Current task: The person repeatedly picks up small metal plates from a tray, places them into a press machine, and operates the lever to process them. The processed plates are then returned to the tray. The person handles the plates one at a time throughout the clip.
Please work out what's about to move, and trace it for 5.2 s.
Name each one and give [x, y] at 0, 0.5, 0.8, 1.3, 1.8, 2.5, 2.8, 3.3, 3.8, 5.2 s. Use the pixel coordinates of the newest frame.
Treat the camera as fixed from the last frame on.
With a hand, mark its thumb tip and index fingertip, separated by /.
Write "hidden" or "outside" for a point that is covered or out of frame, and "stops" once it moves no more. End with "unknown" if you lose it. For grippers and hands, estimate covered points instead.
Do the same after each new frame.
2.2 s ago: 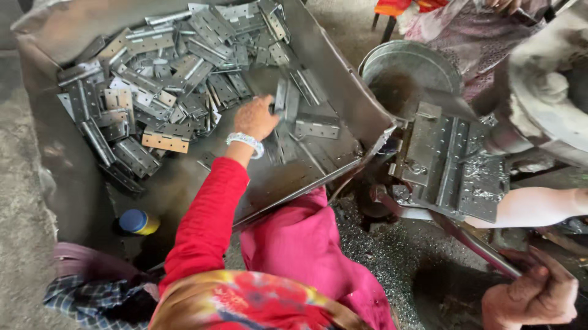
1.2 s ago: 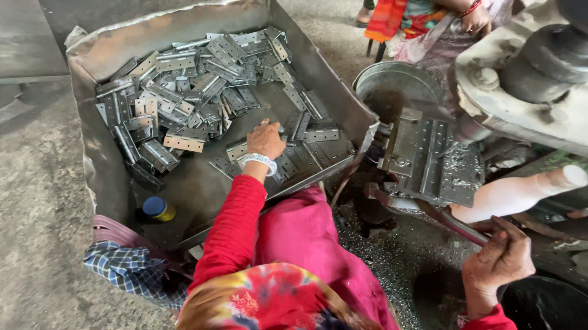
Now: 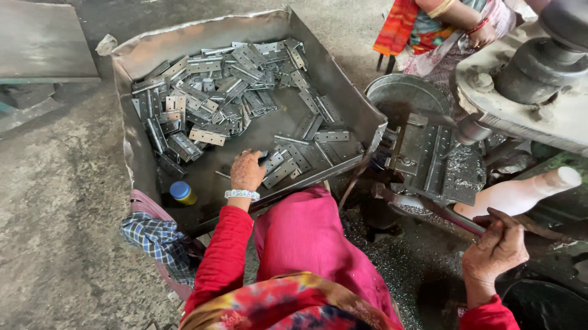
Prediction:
metal press lever: [450, 215] [449, 215] [454, 218] [442, 233] [435, 232] [439, 231] [428, 228] [416, 235] [415, 237] [411, 235]
steel hinge plate with holes: [261, 157] [257, 154] [257, 153] [262, 159] [314, 155] [342, 125] [423, 151] [419, 152] [421, 147] [414, 134]
left hand: [262, 165]/[260, 153] [259, 168]/[254, 148] [260, 167]/[253, 149] [266, 167]/[251, 160] [306, 155]/[310, 145] [352, 149]/[356, 129] [437, 185]/[424, 168] [420, 185]/[414, 176] [417, 182]/[414, 172] [423, 159]/[419, 151]
right hand: [501, 223]/[490, 218] [499, 218]/[488, 215] [499, 219]/[487, 218] [479, 250]/[471, 244] [465, 258]/[459, 246] [456, 250]/[455, 238] [439, 245]/[440, 227] [418, 254]/[427, 258] [414, 257]/[423, 260] [414, 260]/[420, 270]

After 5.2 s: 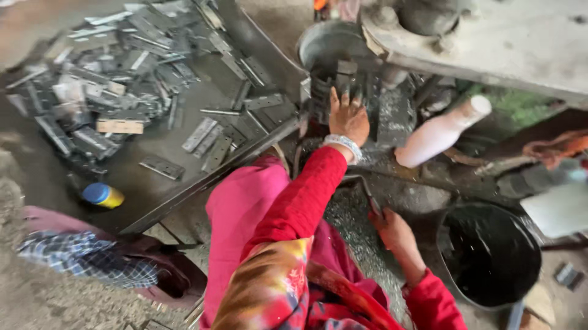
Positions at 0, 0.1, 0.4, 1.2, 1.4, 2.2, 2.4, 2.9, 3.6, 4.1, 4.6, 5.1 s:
metal press lever: [367, 192] [371, 184] [379, 182] [375, 177] [376, 180] [371, 175] [371, 176] [369, 193] [368, 192] [368, 199] [369, 198] [371, 180]
steel hinge plate with holes: [356, 90] [365, 93] [364, 137] [363, 117] [361, 118] [360, 112] [362, 111] [362, 110] [361, 103] [359, 105] [359, 102] [259, 113]
left hand: [368, 114]/[365, 106] [370, 123]/[364, 114] [358, 157]/[361, 148] [378, 145]/[365, 123] [367, 148]/[364, 121] [362, 140]/[360, 127] [367, 137]/[359, 120] [365, 138]/[359, 126] [371, 126]/[359, 112] [371, 132]/[357, 113] [385, 124]/[364, 100] [281, 119]/[271, 111]
right hand: [372, 216]/[379, 224] [383, 198]/[392, 187] [393, 181]/[398, 173] [388, 183]/[397, 179] [388, 181]/[396, 177] [381, 185]/[396, 177] [377, 188]/[391, 179] [367, 215]/[380, 211] [373, 210]/[387, 210] [368, 217]/[380, 218] [370, 220]/[382, 218] [392, 184]/[398, 184]

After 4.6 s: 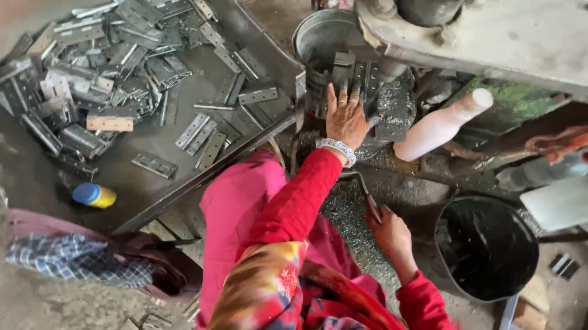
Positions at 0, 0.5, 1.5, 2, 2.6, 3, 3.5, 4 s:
metal press lever: [366, 191] [369, 173] [374, 164] stops
steel hinge plate with holes: [356, 92] [250, 104] [215, 88] stops
steel hinge plate with holes: [258, 94] [258, 94] [264, 92] [264, 88] [262, 86] [255, 83] [258, 90] [265, 94]
left hand: [383, 114]/[361, 90] [276, 110]/[265, 102] [270, 103]/[251, 84] [267, 98]/[251, 81] [267, 97]/[253, 75] [254, 94]/[250, 83] [264, 100]/[256, 89] [261, 96]/[261, 92]
right hand: [367, 212]/[379, 210] [391, 176]/[397, 176] [408, 162]/[411, 167] stops

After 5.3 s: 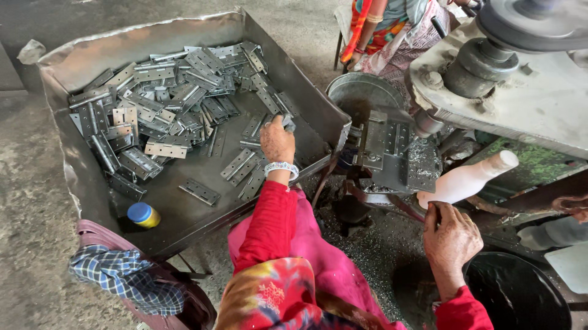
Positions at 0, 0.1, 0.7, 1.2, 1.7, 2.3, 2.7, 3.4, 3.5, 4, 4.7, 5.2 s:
metal press lever: [407, 208] [406, 209] [406, 206] [416, 218] [419, 219] [403, 208] [388, 222] [397, 220] [398, 227] [397, 224] [388, 219] [408, 217]
steel hinge plate with holes: [288, 122] [290, 123] [291, 130] [399, 164] [397, 158] [392, 144] [389, 141] [391, 136] [393, 135] [394, 138] [388, 137] [402, 147]
left hand: [289, 129]/[283, 120] [290, 131]/[286, 123] [290, 138]/[289, 125] [397, 191]/[405, 172] [400, 185]/[399, 176] [401, 166]/[391, 149] [395, 168]/[390, 150] [396, 156]/[392, 142] [396, 155]/[391, 143] [394, 160]/[388, 150] [388, 155]/[384, 146] [413, 177]/[396, 153]
right hand: [433, 205]/[437, 204] [432, 205]/[437, 204] [430, 206]/[434, 203] [429, 225]/[432, 224] [427, 226]/[431, 225] [405, 226]/[420, 218] [389, 247]/[401, 246] [404, 239]/[413, 233] [400, 243]/[411, 244] [399, 246]/[410, 246] [390, 244]/[403, 247] [417, 230]/[432, 222]

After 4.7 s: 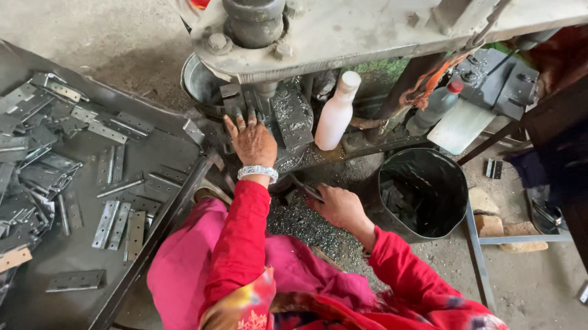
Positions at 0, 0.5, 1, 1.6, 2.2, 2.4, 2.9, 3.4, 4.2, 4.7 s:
metal press lever: [301, 185] [309, 178] [306, 177] [300, 177] [295, 175] [299, 178] [304, 179] [304, 183] [307, 192] [285, 173]
steel hinge plate with holes: [255, 110] [269, 116] [259, 104] [265, 128] [256, 120] [255, 118] [256, 113] [254, 109] [253, 113] [159, 171]
left hand: [265, 129]/[259, 120] [293, 140]/[268, 124] [277, 129]/[275, 121] [287, 154]/[275, 145] [270, 139]/[260, 131] [271, 141]/[261, 134] [270, 134]/[261, 128] [267, 128]/[258, 120] [275, 130]/[259, 123] [160, 168]/[153, 167]
right hand: [312, 207]/[326, 202] [321, 186]/[331, 171] [312, 176]/[319, 167] [309, 178]/[320, 168] [303, 179]/[315, 166] [310, 190]/[322, 180] [314, 199]/[326, 189] [315, 199]/[325, 189] [317, 213]/[327, 206] [300, 162]/[310, 158]

